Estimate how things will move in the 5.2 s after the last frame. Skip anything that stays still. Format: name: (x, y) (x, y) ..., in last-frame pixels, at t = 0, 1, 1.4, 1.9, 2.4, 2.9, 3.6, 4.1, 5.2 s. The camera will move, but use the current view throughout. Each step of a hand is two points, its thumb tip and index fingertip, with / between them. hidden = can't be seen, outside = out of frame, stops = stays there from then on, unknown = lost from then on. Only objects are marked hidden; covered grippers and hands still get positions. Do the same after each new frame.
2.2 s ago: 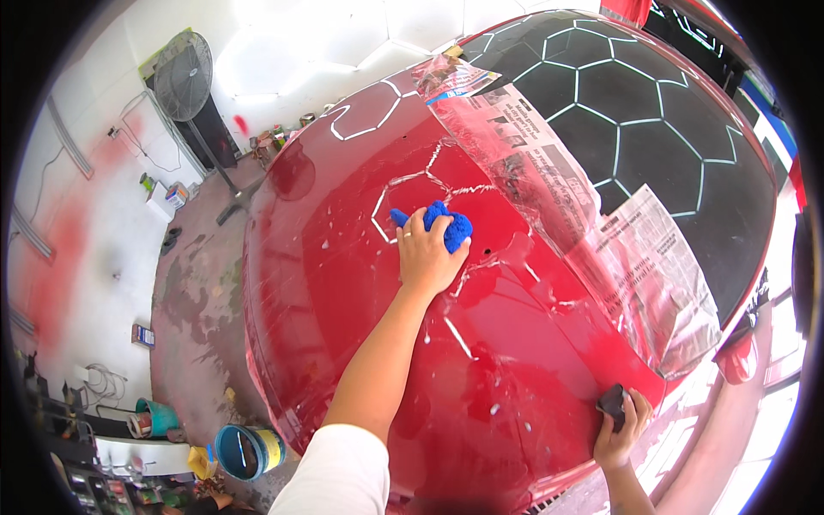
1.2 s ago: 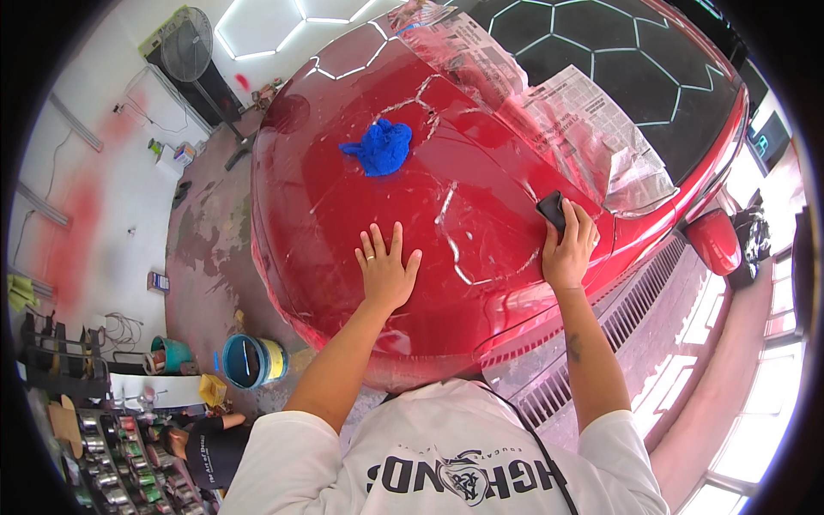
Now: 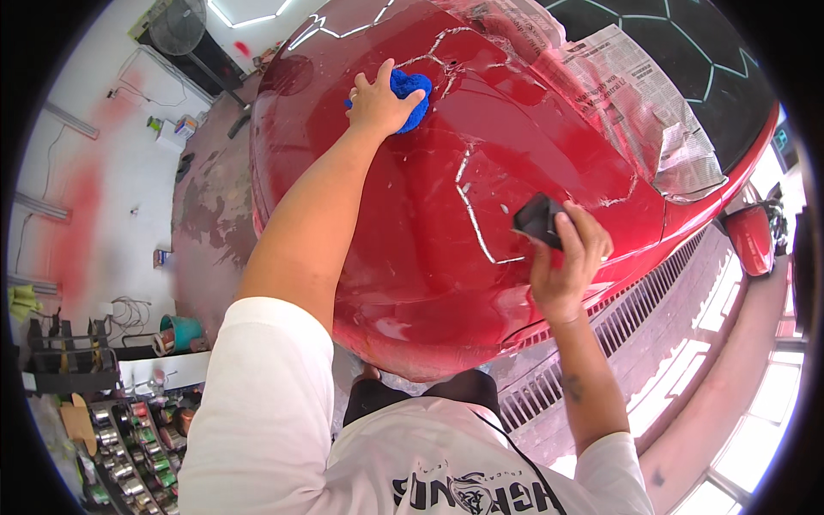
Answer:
blue microfiber cloth: (402, 100) (248, 289) (267, 330) (278, 347) (227, 313) (225, 140) (352, 88) (386, 38) (338, 58)
black sanding block: (541, 221) hidden hidden hidden (576, 274) (528, 249) (508, 248) (563, 225) (454, 76)
left hand: (422, 94)/(385, 65) (249, 283)/(244, 289) (273, 323)/(259, 325) (277, 340)/(269, 341) (220, 298)/(227, 301) (212, 121)/(228, 121) (366, 107)/(346, 74) (402, 43)/(378, 27) (349, 65)/(332, 52)
right hand: (539, 234)/(557, 211) (537, 217)/(555, 193) (559, 194)/(577, 167) (631, 234)/(663, 214) (564, 270)/(600, 270) (519, 245)/(550, 236) (498, 255)/(528, 240) (550, 241)/(584, 216) (459, 88)/(458, 66)

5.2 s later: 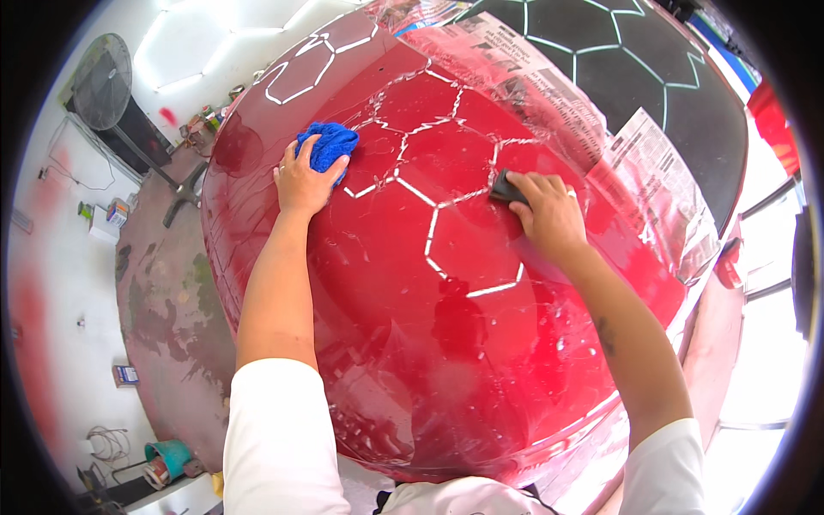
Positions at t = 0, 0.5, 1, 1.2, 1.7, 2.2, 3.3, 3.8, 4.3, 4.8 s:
blue microfiber cloth: (327, 148) (338, 172) (373, 119) (376, 119) stops
black sanding block: (509, 189) (461, 157) (417, 77) (425, 80) (433, 71) (470, 91) (496, 119) (464, 89) (455, 81) (436, 71)
left hand: (344, 159)/(314, 137) (359, 187)/(322, 164) (386, 136)/(361, 106) (387, 137)/(362, 107) (392, 134)/(362, 103) stops
right hand: (515, 205)/(512, 176) (470, 169)/(460, 144) (422, 84)/(420, 69) (429, 87)/(427, 70) (436, 77)/(436, 63) (473, 99)/(471, 82) (497, 125)/(492, 104) (468, 94)/(465, 79) (458, 85)/(454, 68) (440, 76)/(437, 59)

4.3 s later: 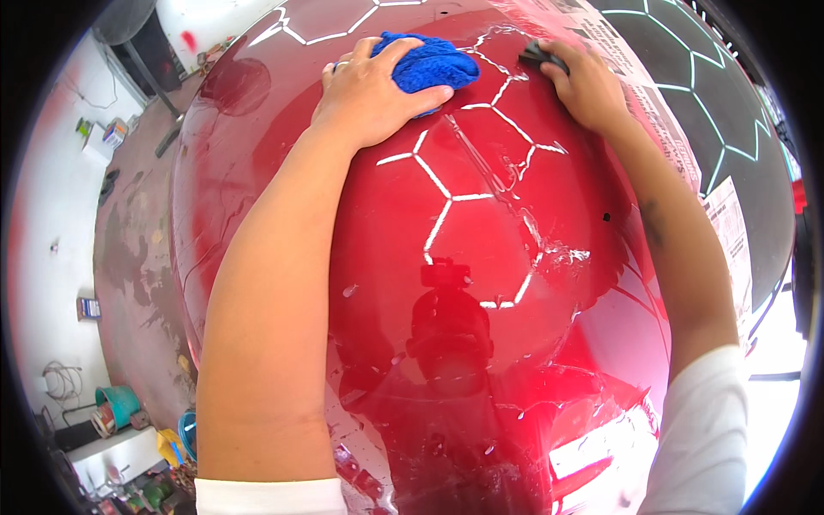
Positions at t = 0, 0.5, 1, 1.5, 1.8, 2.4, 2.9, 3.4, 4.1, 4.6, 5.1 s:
blue microfiber cloth: (429, 67) (429, 65) (429, 64) (427, 68) (428, 67) (423, 67) (410, 59) (410, 58) (410, 62) (410, 56) (404, 55)
black sanding block: (541, 57) (518, 37) (519, 35) (522, 48) (525, 41) (513, 40) (485, 34) (476, 32) (508, 78) (494, 89) (477, 89)
left hand: (445, 96)/(413, 42) (443, 94)/(410, 42) (444, 96)/(410, 42) (438, 97)/(410, 44) (440, 96)/(412, 43) (435, 89)/(404, 44) (423, 67)/(385, 39) (421, 65)/(386, 38) (428, 71)/(392, 42) (423, 63)/(387, 37) (417, 58)/(377, 35)
right hand: (544, 63)/(543, 41) (523, 44)/(524, 23) (523, 44)/(524, 28) (526, 55)/(528, 35) (530, 47)/(532, 33) (518, 49)/(523, 32) (490, 41)/(492, 23) (480, 36)/(482, 21) (505, 75)/(506, 50) (498, 98)/(498, 69) (486, 103)/(486, 74)

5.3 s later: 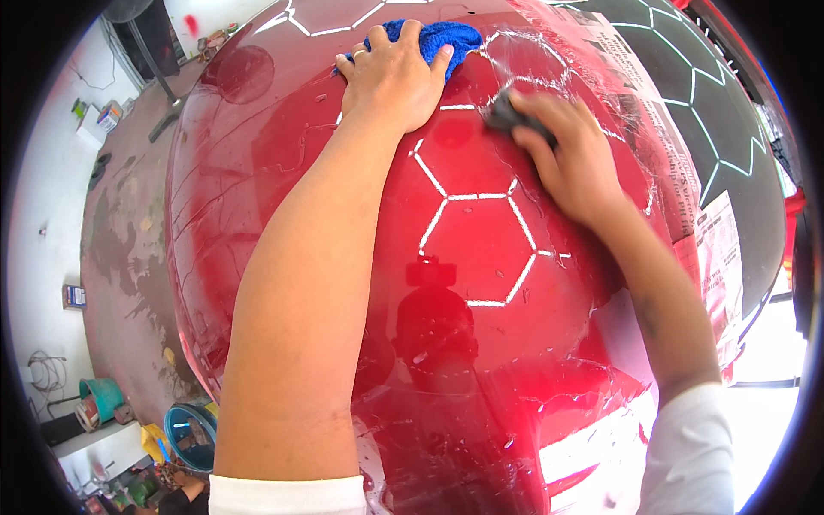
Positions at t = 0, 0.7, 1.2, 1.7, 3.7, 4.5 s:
blue microfiber cloth: (433, 48) (412, 44) (415, 43) (414, 44) (507, 295) (539, 382)
black sanding block: (515, 116) (498, 32) (515, 33) (571, 113) (668, 415) (719, 397)
left hand: (443, 52)/(404, 27) (429, 47)/(387, 25) (430, 49)/(388, 26) (427, 49)/(386, 27) (520, 338)/(512, 280) (549, 403)/(525, 373)
right hand: (518, 126)/(513, 92) (507, 46)/(508, 27) (521, 47)/(522, 30) (569, 123)/(569, 95) (654, 420)/(687, 410) (728, 405)/(728, 382)

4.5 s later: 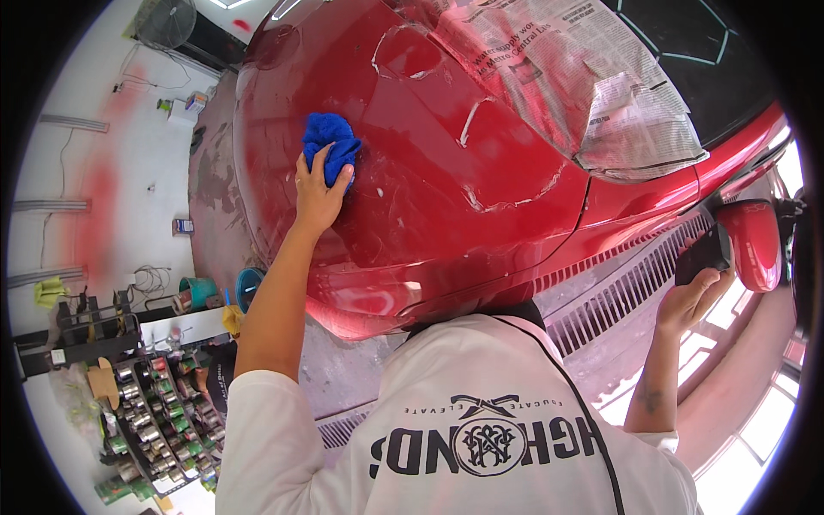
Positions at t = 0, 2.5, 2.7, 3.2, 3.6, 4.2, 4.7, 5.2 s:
blue microfiber cloth: (331, 145) (469, 170) (328, 182) (309, 187) (312, 184) stops
black sanding block: (702, 257) (594, 344) (519, 229) (461, 230) (530, 230) (417, 243) (401, 187) (438, 199)
left hand: (350, 165)/(326, 143) (494, 217)/(471, 164) (369, 191)/(327, 171) (343, 188)/(298, 182) (345, 187)/(300, 180) (348, 187)/(304, 178) stops
right hand: (718, 272)/(724, 238) (583, 345)/(620, 321) (529, 252)/(515, 211) (480, 240)/(447, 228) (534, 244)/(502, 231) (451, 255)/(422, 241) (426, 202)/(404, 181) (451, 212)/(431, 188)

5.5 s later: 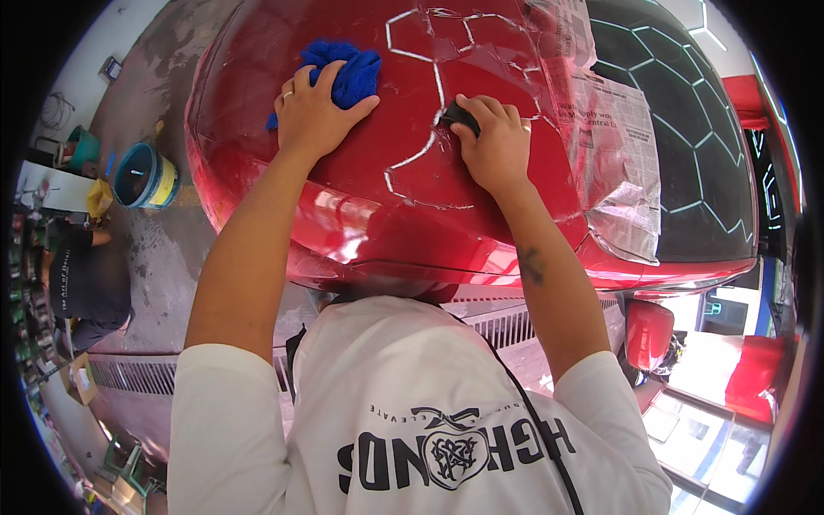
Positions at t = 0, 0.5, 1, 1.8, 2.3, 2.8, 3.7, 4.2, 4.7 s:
black sanding block: (458, 120) (461, 200) (413, 197) (382, 199) (408, 191) (541, 246) (554, 250) (567, 222) (560, 235)
left hand: (372, 102)/(338, 61) (371, 100)/(337, 60) (368, 100)/(334, 60) (369, 99)/(335, 59) (364, 100)/(333, 60) (358, 101)/(328, 64) stops
right hand: (459, 136)/(464, 108) (472, 223)/(470, 189) (434, 230)/(427, 197) (411, 230)/(404, 202) (422, 221)/(422, 183) (529, 247)/(559, 232) (553, 239)/(582, 235) (549, 238)/(577, 221) (551, 229)/(570, 202)

